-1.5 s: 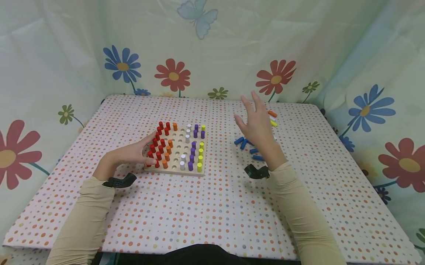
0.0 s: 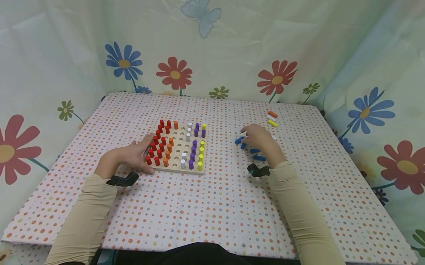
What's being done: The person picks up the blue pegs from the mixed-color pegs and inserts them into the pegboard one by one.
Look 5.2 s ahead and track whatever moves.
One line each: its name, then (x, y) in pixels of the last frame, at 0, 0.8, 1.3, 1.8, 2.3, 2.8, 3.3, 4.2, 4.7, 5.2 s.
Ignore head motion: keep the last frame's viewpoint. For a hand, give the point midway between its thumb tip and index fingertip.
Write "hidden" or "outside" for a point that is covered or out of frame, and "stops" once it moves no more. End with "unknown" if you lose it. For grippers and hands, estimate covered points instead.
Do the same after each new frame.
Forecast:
blue peg: (239, 140) (237, 140) (233, 141) (229, 130) (195, 134) (179, 148) (177, 159) stops
right hand: (251, 137) (248, 140) (246, 140) (242, 129) (205, 130) (187, 150) (184, 157) (189, 152) (184, 152) (184, 156)

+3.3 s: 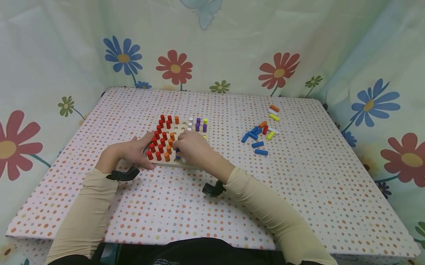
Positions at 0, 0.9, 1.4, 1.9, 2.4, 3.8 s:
right hand: (185, 153) (190, 147) (185, 147) (185, 152) (185, 150) (187, 141)

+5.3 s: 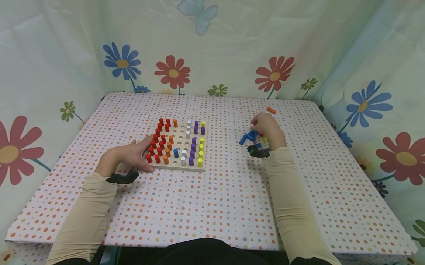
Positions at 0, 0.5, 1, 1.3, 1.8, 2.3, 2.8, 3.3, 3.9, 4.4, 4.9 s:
blue peg: (252, 132) (252, 132) (250, 133) (250, 133) (250, 130) (250, 131) (246, 127) (234, 118) (201, 117) (180, 137) (173, 153)
right hand: (261, 126) (260, 131) (259, 132) (257, 132) (257, 132) (258, 130) (257, 124) (246, 114) (213, 118) (191, 137) (182, 152)

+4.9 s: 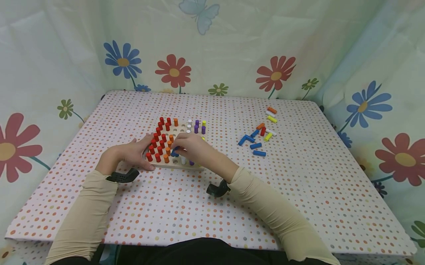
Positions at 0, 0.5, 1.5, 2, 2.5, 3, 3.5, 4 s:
blue peg: (173, 152) (175, 158) stops
right hand: (183, 151) (182, 157) (182, 160) (181, 160) (181, 160) (180, 158) (197, 130) (227, 114)

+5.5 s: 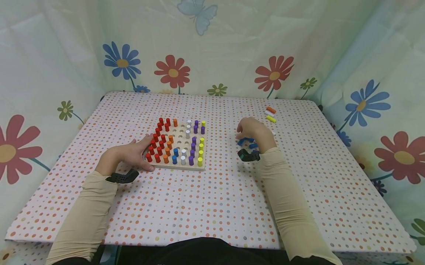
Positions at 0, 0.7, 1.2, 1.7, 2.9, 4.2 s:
blue peg: (249, 139) hidden hidden hidden hidden (233, 128)
right hand: (247, 135) (245, 139) (247, 136) (250, 134) (249, 132) (241, 122)

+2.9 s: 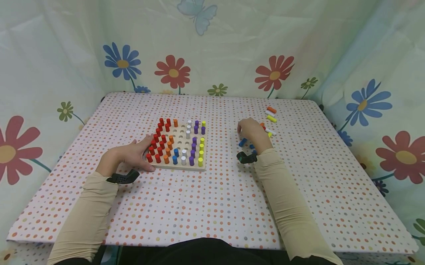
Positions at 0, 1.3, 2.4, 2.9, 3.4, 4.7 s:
blue peg: hidden (233, 128) (217, 123) (205, 125) (194, 132) (178, 147)
right hand: (250, 132) (242, 122) (227, 120) (216, 121) (204, 130) (185, 145)

